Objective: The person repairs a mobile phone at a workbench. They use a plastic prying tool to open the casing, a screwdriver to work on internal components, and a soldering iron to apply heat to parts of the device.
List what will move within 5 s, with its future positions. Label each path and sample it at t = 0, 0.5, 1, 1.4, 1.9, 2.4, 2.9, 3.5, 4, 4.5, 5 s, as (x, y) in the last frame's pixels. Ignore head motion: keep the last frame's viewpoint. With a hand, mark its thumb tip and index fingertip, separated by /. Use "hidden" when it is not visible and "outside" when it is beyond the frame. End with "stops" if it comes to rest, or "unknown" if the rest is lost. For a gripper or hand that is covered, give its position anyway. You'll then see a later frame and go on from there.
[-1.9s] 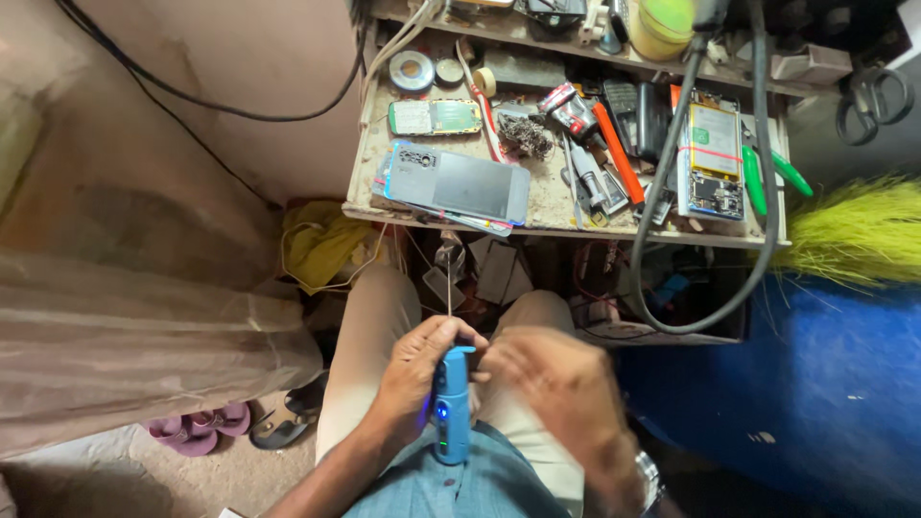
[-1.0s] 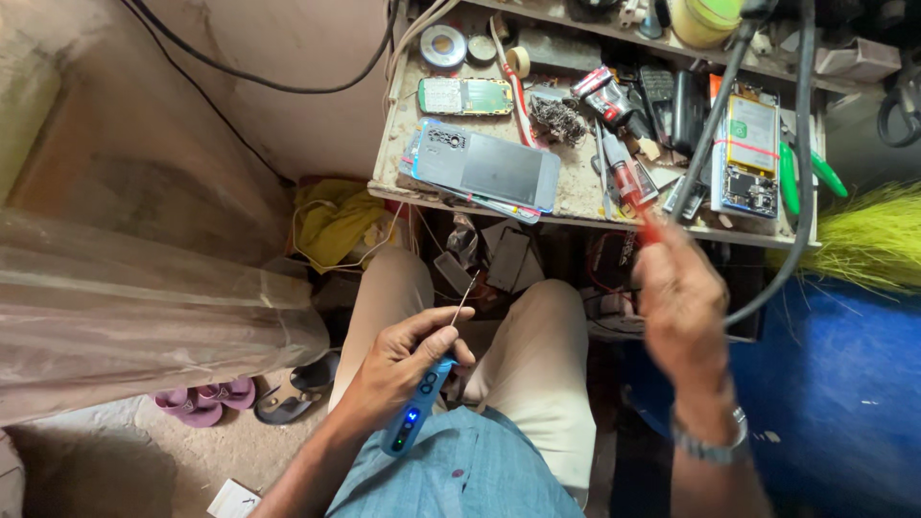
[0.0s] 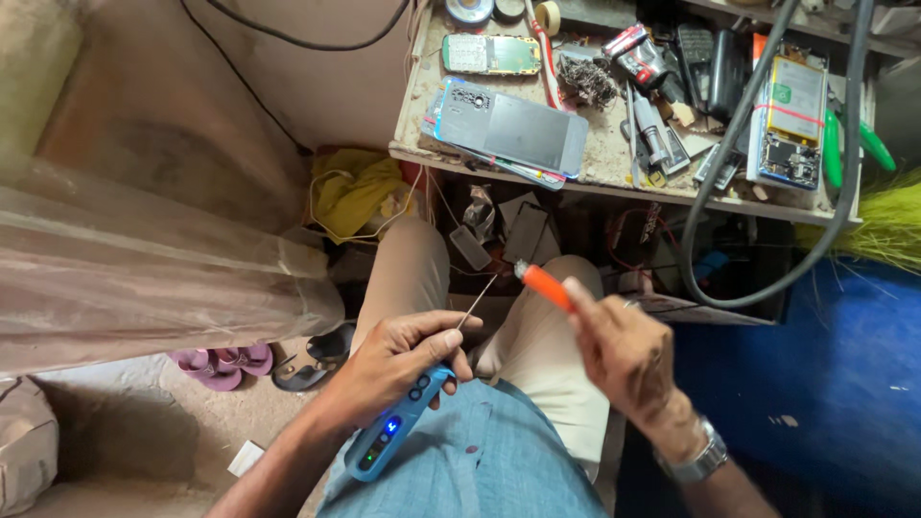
blue rotary tool with thin metal rod: (410, 407) (406, 412) (344, 395) (368, 405) (397, 417) (391, 425) (415, 417) (407, 412) (503, 311) (597, 333) (607, 340)
orange utility knife: (558, 295) (555, 298) (553, 277) (529, 300) (510, 338) (524, 312) (516, 287) (740, 97) (710, 74) stops
left hand: (455, 338)/(479, 328) (452, 343)/(474, 330) (429, 353)/(444, 298) (439, 348)/(448, 306) (438, 346)/(467, 342) (435, 348)/(468, 357) (462, 352)/(491, 361) (447, 362)/(472, 363) (492, 257)/(502, 251) (538, 153)/(554, 74) (536, 135)/(558, 75)
right hand: (574, 315)/(569, 277) (568, 321)/(568, 287) (562, 302)/(564, 268) (547, 316)/(549, 281) (529, 350)/(521, 316) (546, 318)/(543, 285) (502, 318)/(495, 330) (731, 110)/(749, 102) (523, 322)/(522, 259) (619, 317)/(587, 296) (637, 315)/(599, 294)

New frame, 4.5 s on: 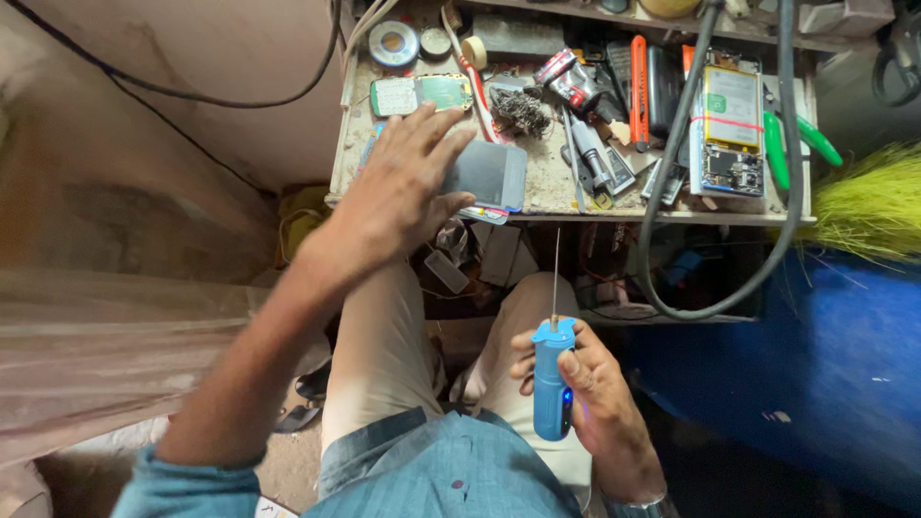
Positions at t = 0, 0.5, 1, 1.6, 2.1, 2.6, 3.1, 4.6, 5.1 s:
blue rotary tool with thin metal rod: (553, 370) (565, 374) (570, 372) (566, 371) (561, 376) (566, 377) (567, 380) (561, 391) (560, 391)
gray-blue phone back cover: (450, 171) (441, 172) (417, 348) (421, 382) (418, 381) (413, 378) stops
left hand: (468, 198)/(468, 123) (461, 183)/(474, 121) (424, 315)/(436, 275) (428, 349)/(443, 309) (424, 346)/(438, 305) (415, 347)/(430, 301) stops
right hand: (568, 355)/(542, 330) (589, 347)/(556, 324) (573, 362)/(551, 336) (556, 390)/(558, 334) (550, 396)/(557, 338) (554, 393)/(561, 337) (554, 395)/(564, 340) (549, 407)/(559, 351) (548, 407)/(557, 348)

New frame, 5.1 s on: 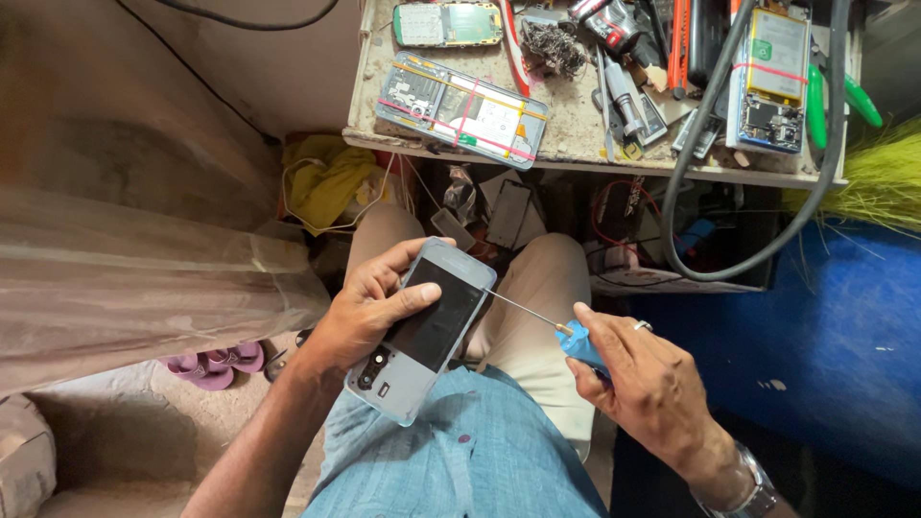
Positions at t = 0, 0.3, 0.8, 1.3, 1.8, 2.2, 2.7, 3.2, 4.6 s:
blue rotary tool with thin metal rod: (581, 344) (580, 333) (583, 340) (581, 343) (577, 342) (574, 353) (574, 351) (576, 351) (594, 373)
gray-blue phone back cover: (422, 331) (419, 347) (403, 352) (389, 360) (388, 365) (384, 364) (384, 365) (385, 362) (461, 61)
left hand: (433, 291)/(450, 246) (442, 312)/(468, 266) (435, 329)/(473, 276) (428, 341)/(472, 289) (424, 352)/(472, 296) (420, 347)/(469, 292) (421, 352)/(468, 294) (421, 347)/(468, 290) (514, 307)/(537, 284)
right hand: (567, 360)/(582, 301) (572, 349)/(581, 291) (577, 357)/(575, 298) (578, 358)/(573, 301) (581, 356)/(572, 301) (576, 367)/(567, 314) (581, 364)/(567, 310) (581, 362)/(568, 308) (595, 366)/(564, 340)

